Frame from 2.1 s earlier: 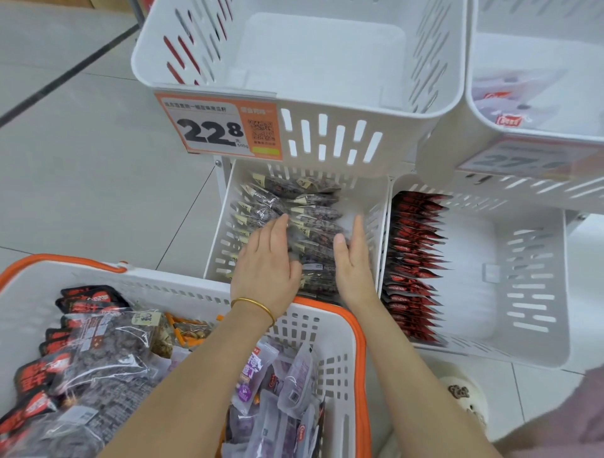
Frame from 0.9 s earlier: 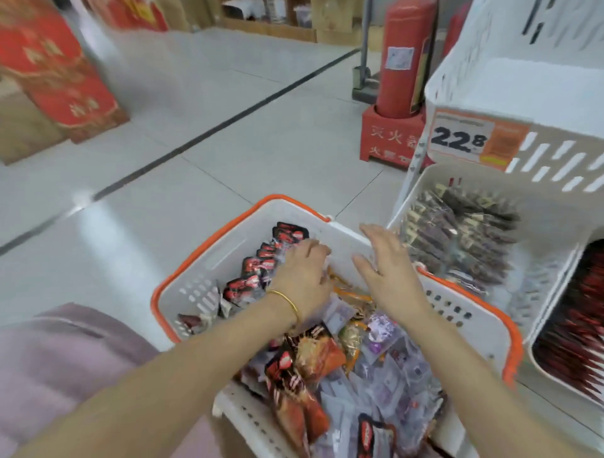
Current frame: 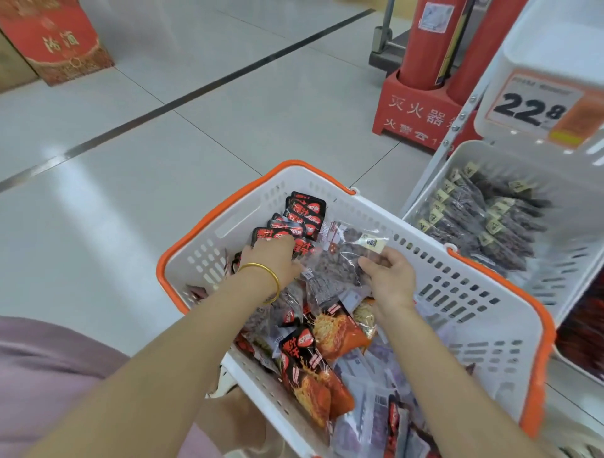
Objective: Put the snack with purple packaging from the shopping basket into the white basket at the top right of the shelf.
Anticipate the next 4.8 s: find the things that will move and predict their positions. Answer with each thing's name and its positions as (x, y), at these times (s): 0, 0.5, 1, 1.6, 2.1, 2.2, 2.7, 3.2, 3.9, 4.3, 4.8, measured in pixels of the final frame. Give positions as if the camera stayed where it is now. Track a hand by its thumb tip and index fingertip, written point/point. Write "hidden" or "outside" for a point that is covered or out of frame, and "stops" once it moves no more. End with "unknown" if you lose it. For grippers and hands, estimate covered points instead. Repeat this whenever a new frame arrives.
clear packet of dark seeds: (347, 253) (391, 294) (437, 302) (459, 275) (463, 267) (466, 274) (465, 306) (495, 309) outside outside outside
clear packet of dark seeds: (313, 276) (333, 275) (416, 275) (416, 275) (409, 262) (412, 260) (417, 271) (447, 277) (597, 287) (581, 293) (555, 294)
left hand: (300, 260)/(289, 248) (323, 271)/(308, 253) (398, 269)/(407, 264) (424, 287)/(385, 226) (425, 273)/(406, 257) (426, 272)/(410, 252) (438, 244)/(425, 215) (491, 318)/(449, 221) (521, 284)/(517, 252) (520, 283)/(515, 244) (517, 282)/(511, 244)
right hand: (359, 259)/(367, 254) (411, 300)/(408, 288) (455, 287)/(455, 288) (460, 279)/(477, 256) (477, 266)/(479, 259) (489, 270)/(488, 268) (480, 292)/(491, 292) (492, 275)/(507, 272) outside outside outside

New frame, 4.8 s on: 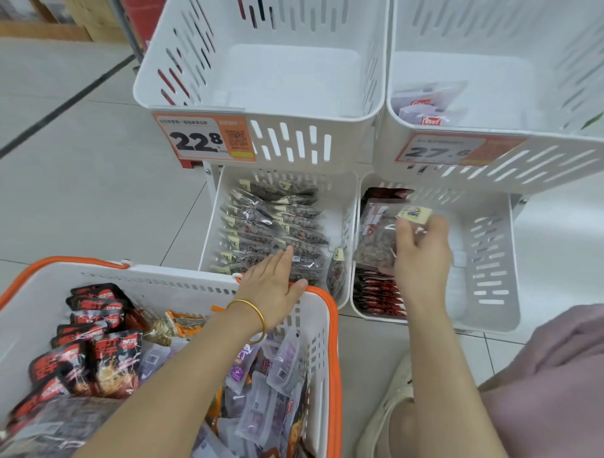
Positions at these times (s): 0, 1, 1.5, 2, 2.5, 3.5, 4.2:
clear packet of dark seeds: (385, 236) (333, 223) (332, 229) (320, 241) (302, 259) (302, 259) hidden
clear packet of dark seeds: (64, 425) (64, 425) (64, 425) (64, 425) (78, 431) (156, 342) (333, 215)
clear packet of dark seeds: hidden hidden hidden hidden hidden (151, 358) (345, 239)
left hand: (302, 277)/(291, 242) (308, 261)/(300, 228) (308, 260)/(300, 227) (249, 273)/(244, 236) outside/(17, 367) (131, 379)/(98, 313) (311, 243)/(299, 210)
right hand: (406, 216)/(412, 226) (334, 216)/(343, 222) (335, 246)/(338, 242) (283, 239)/(277, 233) outside/(66, 414) (153, 347)/(166, 319) (347, 219)/(368, 213)

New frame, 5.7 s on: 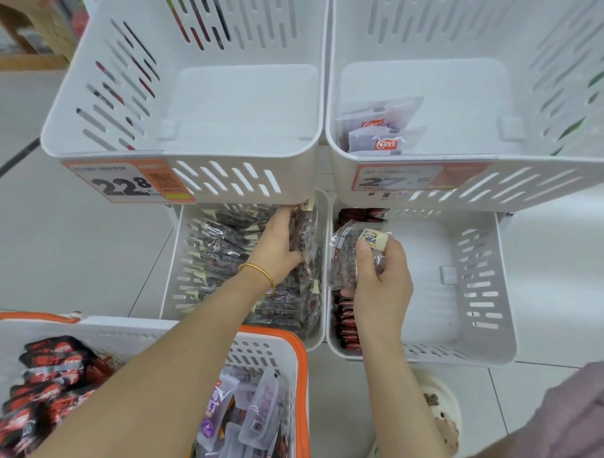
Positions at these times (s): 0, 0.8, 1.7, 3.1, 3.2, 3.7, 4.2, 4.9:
clear packet of dark seeds: (355, 255) (344, 262) (350, 262) (288, 215) (292, 214) (292, 219) (278, 216) hidden
left hand: (314, 249)/(306, 202) (295, 254)/(291, 250) (306, 241)/(297, 232) (277, 247)/(265, 231) (275, 249)/(263, 236) (271, 252)/(262, 238) (270, 252)/(265, 221) outside
right hand: (364, 240)/(362, 238) (352, 246)/(351, 242) (357, 248)/(354, 243) (294, 222)/(297, 206) (294, 220)/(297, 205) (307, 223)/(300, 209) (276, 224)/(284, 207) (46, 433)/(63, 393)

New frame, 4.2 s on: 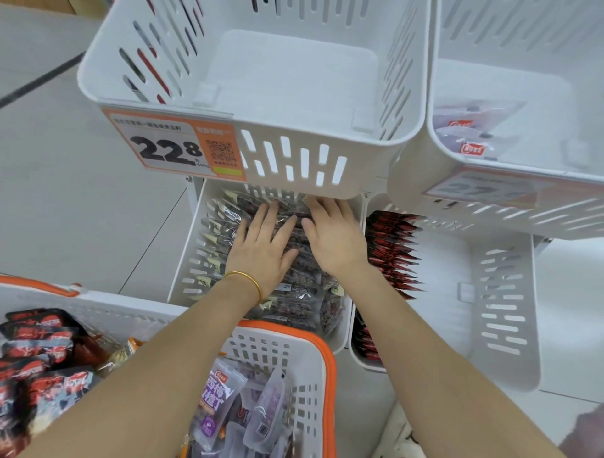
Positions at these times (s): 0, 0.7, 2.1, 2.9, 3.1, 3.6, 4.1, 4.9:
clear packet of dark seeds: hidden outside (189, 400) (259, 309) (262, 246) (247, 201) (239, 196) (241, 195)
left hand: (293, 245)/(291, 211) outside (178, 407)/(149, 405) (243, 290)/(219, 288) (247, 235)/(227, 211) (229, 237)/(223, 207) (221, 245)/(225, 222) (224, 259)/(227, 234)
right hand: (306, 216)/(313, 199) (41, 429)/(59, 380) (235, 360)/(232, 342) (282, 302)/(278, 300) (294, 246)/(292, 222) (277, 198)/(269, 190) (264, 206)/(266, 184) (260, 216)/(261, 213)

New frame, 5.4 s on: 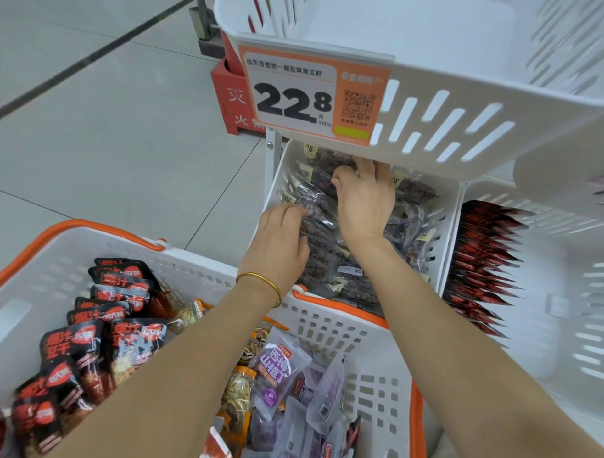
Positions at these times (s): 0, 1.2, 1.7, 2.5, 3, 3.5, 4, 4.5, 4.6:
purple snack packet: (277, 368) (277, 368) (277, 368) (277, 368) (271, 367) (254, 386) (239, 384) (227, 340) (249, 337)
purple snack packet: hidden hidden hidden hidden hidden (305, 432) (298, 394) (320, 408) (324, 393)
left hand: (300, 232)/(305, 205) (302, 233)/(305, 203) (302, 234)/(305, 203) (187, 336)/(197, 300) (141, 418)/(165, 381) (247, 408)/(229, 351) (224, 401)/(222, 382) (231, 362)/(214, 343) (247, 364)/(229, 340)
right hand: (346, 180)/(344, 186) (337, 182)/(323, 153) (305, 186)/(314, 165) (298, 348)/(283, 324) (283, 374)/(278, 361) (271, 377)/(257, 355) (328, 396)/(307, 386) (304, 346)/(320, 341) (327, 335)/(334, 333)

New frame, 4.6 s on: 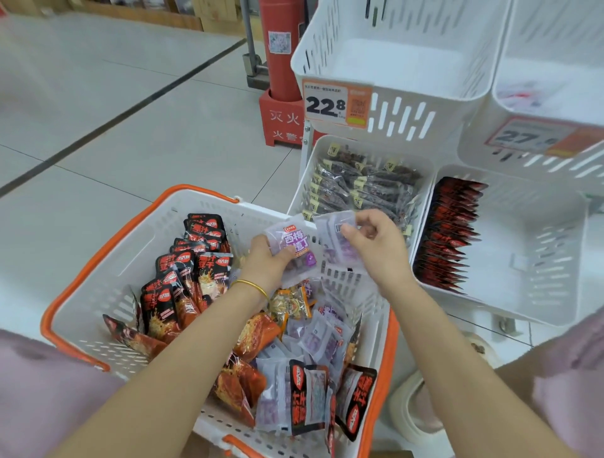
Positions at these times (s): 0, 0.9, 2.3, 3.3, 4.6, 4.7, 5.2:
purple snack packet: (293, 248) (309, 222) outside (535, 80) stops
purple snack packet: (340, 240) (331, 230) outside (539, 74) stops
purple snack packet: hidden hidden hidden (277, 284) (221, 255) (221, 252) (288, 240)
purple snack packet: hidden hidden hidden (328, 286) (266, 295) (263, 286) (329, 264)
left hand: (297, 247)/(282, 248) (312, 219)/(308, 220) (498, 105)/(476, 47) (282, 248)/(291, 234) (221, 255)/(215, 249) (223, 250)/(215, 248) (281, 233)/(276, 242)
right hand: (342, 224)/(346, 223) (343, 232)/(357, 246) outside (338, 267)/(321, 261) (274, 295)/(257, 279) (271, 289)/(270, 276) (327, 274)/(330, 252)

